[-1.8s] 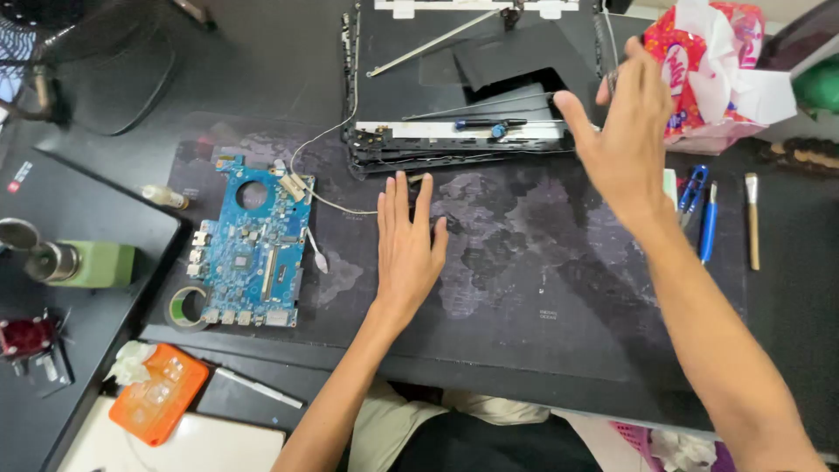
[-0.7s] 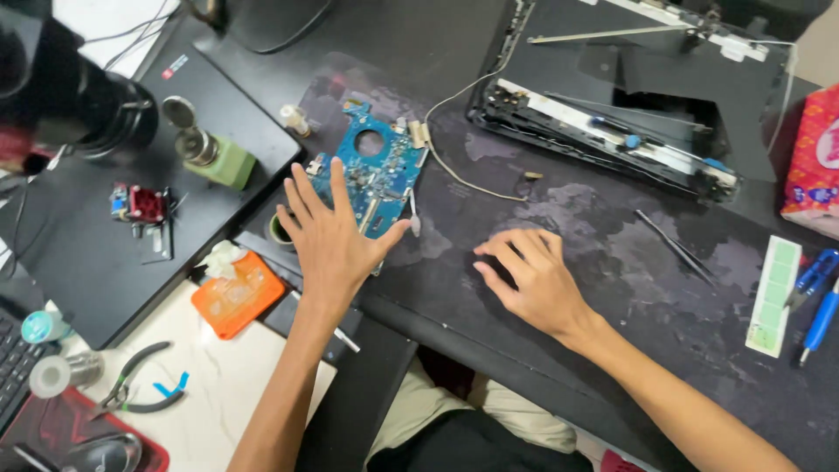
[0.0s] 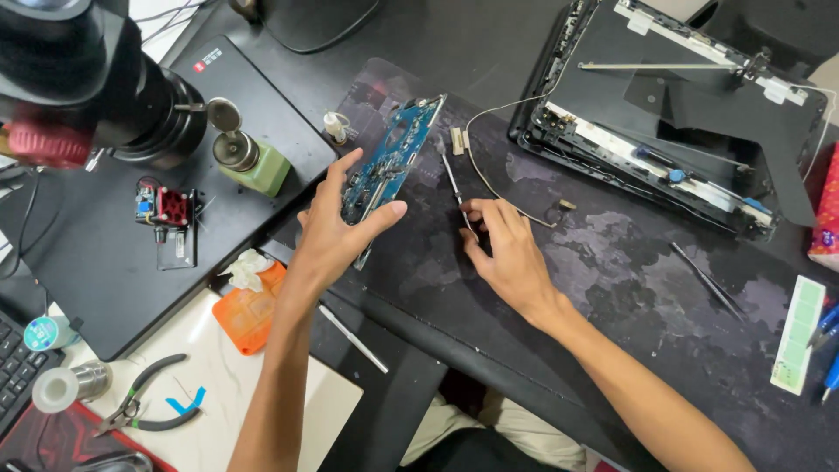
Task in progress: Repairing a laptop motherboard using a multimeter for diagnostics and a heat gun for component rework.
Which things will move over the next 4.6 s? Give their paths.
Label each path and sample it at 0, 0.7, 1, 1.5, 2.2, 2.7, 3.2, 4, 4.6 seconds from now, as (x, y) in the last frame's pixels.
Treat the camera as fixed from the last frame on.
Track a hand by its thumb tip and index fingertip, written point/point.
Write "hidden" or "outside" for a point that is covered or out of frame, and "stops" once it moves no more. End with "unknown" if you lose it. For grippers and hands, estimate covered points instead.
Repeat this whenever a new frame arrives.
blue laptop motherboard: (391, 163) (467, 266) (424, 317) (347, 359) stops
double-ended metal spatula: (456, 191) (641, 263) (641, 263) hidden hidden hidden hidden hidden hidden
left hand: (401, 212)/(354, 151) (460, 340)/(453, 245) (419, 403)/(402, 308) (342, 450)/(313, 380) (342, 440)/(263, 371) (340, 445)/(247, 379) outside outside outside
right hand: (466, 237)/(469, 210) (625, 280)/(642, 263) (490, 237)/(490, 230) (351, 221)/(345, 215) (365, 233)/(360, 229) (357, 239)/(356, 238) outside outside outside

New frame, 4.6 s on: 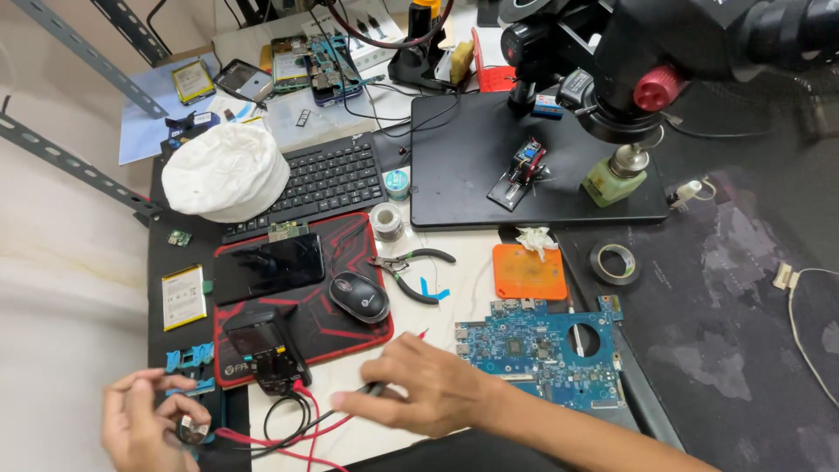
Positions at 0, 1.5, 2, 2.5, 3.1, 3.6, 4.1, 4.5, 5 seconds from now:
blue laptop motherboard: (543, 354) (543, 354) (519, 350) (513, 349) (516, 352) (452, 371) (458, 342) stops
black digital multimeter: (266, 349) (285, 329) (276, 333) stops
red multimeter probe: (400, 357) (560, 278) (564, 304) (568, 317) (567, 325) (494, 339) (512, 302) (515, 316) (516, 302)
black multimeter probe: (374, 388) (554, 292) (556, 310) (560, 317) (560, 324) (488, 343) (504, 309) (504, 317) (508, 309)
orange silicone pad: (528, 273) (528, 273) (528, 273) (518, 260) (496, 255) (464, 186) (464, 193) stops
crumpled white tissue: (535, 240) (535, 240) (535, 240) (535, 240) (519, 224) (502, 198) (508, 208) stops
left hand: (141, 381)/(157, 373) (300, 329)/(270, 308) (282, 351)/(195, 375) (505, 282)/(508, 246) (488, 284)/(485, 249) (464, 215)/(454, 190) (414, 281)/(409, 260) (400, 324)/(405, 294) (422, 294)/(421, 273)
right hand: (372, 404)/(335, 402) (548, 314)/(549, 310) (544, 411)/(557, 342) (548, 400)/(564, 345) (559, 400)/(565, 355) (491, 420)/(491, 358) (491, 396)/(500, 336) (495, 395)/(514, 351) (501, 382)/(518, 341)

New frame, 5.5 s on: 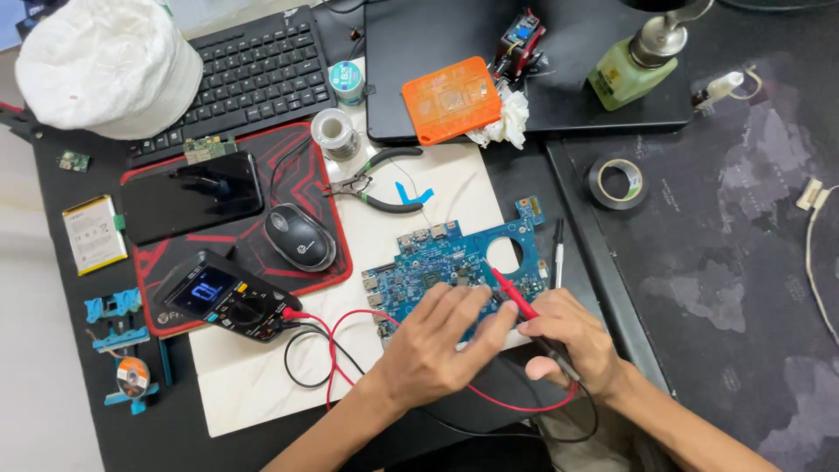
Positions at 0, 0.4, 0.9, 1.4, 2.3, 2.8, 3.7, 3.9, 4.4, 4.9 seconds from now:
red multimeter probe: (518, 299) (485, 288) (405, 262) (402, 266) (531, 295) (520, 288) (520, 269) stops
black multimeter probe: (522, 320) (494, 312) (405, 278) (402, 280) (414, 313) (404, 268) stops
left hand: (490, 331)/(509, 305) (469, 327)/(481, 305) (240, 292)/(140, 274) (235, 297)/(150, 280) (403, 277)/(412, 249) (429, 267)/(436, 244) (431, 265)/(434, 253) stops
right hand: (532, 371)/(531, 329) (490, 336)/(505, 321) (412, 297)/(424, 284) (409, 296)/(423, 285) (524, 329)/(545, 312) (524, 312)/(518, 281) (499, 275)/(490, 264) stops

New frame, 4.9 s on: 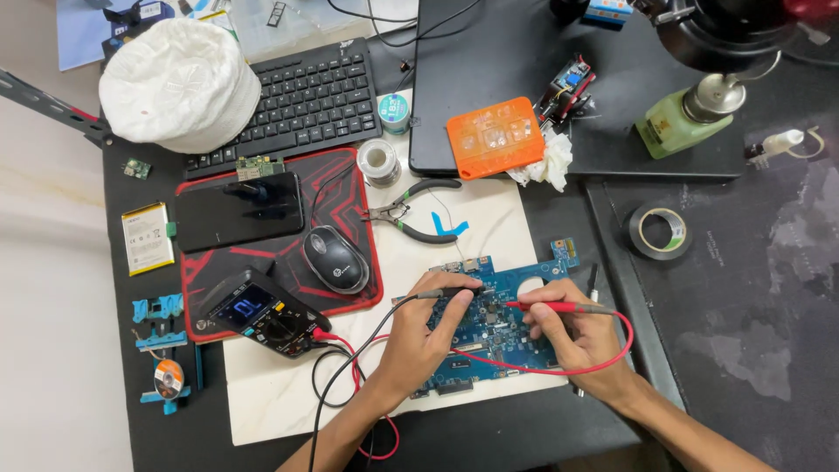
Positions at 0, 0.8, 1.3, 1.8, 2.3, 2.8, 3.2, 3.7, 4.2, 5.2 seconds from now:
red multimeter probe: (557, 307) (554, 318) (552, 318) (549, 320) (550, 321) (548, 321) (549, 320) (550, 321) (549, 323) (560, 320)
black multimeter probe: (446, 292) (456, 298) stops
left hand: (466, 294)/(474, 285) (472, 304)/(482, 297) stops
right hand: (536, 309)/(526, 302) (533, 317)/(536, 312) (529, 318)/(534, 314) (525, 322)/(533, 315) (524, 324)/(531, 316) (524, 324)/(527, 317) (524, 323)/(527, 316) (524, 323)/(527, 316) (522, 325)/(527, 317) (536, 315)/(527, 304)

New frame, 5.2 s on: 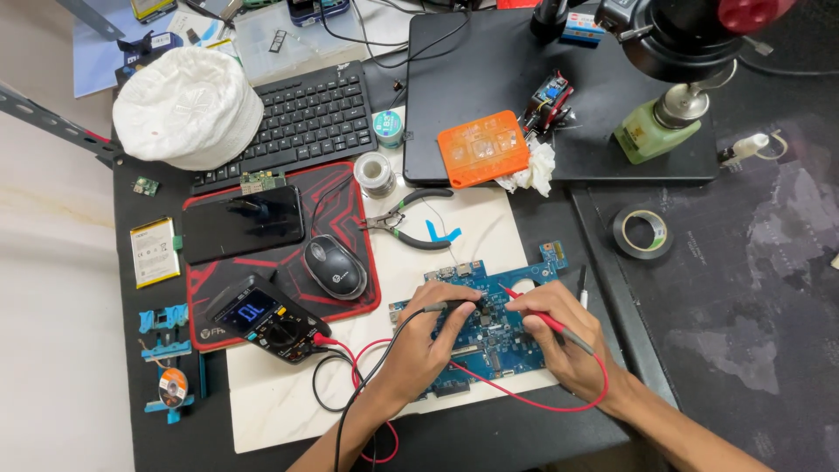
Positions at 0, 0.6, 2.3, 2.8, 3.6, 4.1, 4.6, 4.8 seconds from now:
red multimeter probe: (548, 320) (545, 323) (588, 361) (590, 361) (563, 346) (590, 278) (512, 253) (513, 259)
black multimeter probe: (452, 304) (453, 307) (541, 333) (540, 325) (517, 321) (412, 240) (412, 254) (413, 259)
right hand: (525, 316)/(517, 306) (522, 322)/(514, 310) (555, 334)/(557, 331) (559, 334)/(558, 325) (528, 337)/(527, 333) (564, 295)/(558, 258) (506, 256)/(500, 231) (495, 265)/(490, 249)

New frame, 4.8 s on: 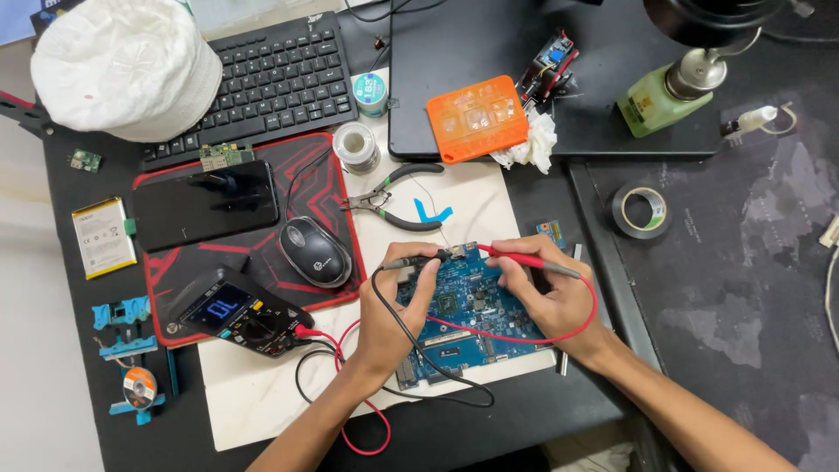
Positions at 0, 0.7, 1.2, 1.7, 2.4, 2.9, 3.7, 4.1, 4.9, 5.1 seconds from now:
blue laptop motherboard: (469, 312) (469, 312) (469, 312) (460, 314) (479, 294) (496, 290) (496, 288) (513, 291) (478, 286) (491, 294)
red multimeter probe: (522, 258) (520, 260) (509, 260) (496, 273) (533, 280) (613, 397) (697, 361) (699, 396) outside (689, 461)
black multimeter probe: (413, 261) (413, 266) (399, 264) (385, 264) (398, 291) (562, 373) (683, 369) (675, 391) (673, 432) (673, 444)
left hand: (434, 266)/(433, 251) (433, 269)/(432, 253) (422, 265)/(419, 257) (406, 263)/(401, 252) (416, 286)/(416, 274) (542, 366)/(562, 339) (589, 338)/(602, 258) (546, 405)/(467, 263) (435, 379)/(415, 297) (441, 394)/(435, 313)
right hand: (504, 266)/(496, 246) (500, 264)/(499, 251) (505, 279)/(496, 266) (477, 326)/(491, 293) (512, 315)/(517, 282) (562, 401)/(583, 383) (645, 351)/(653, 351) (641, 327)/(649, 333) (644, 451)/(647, 425) (627, 393)/(630, 381)

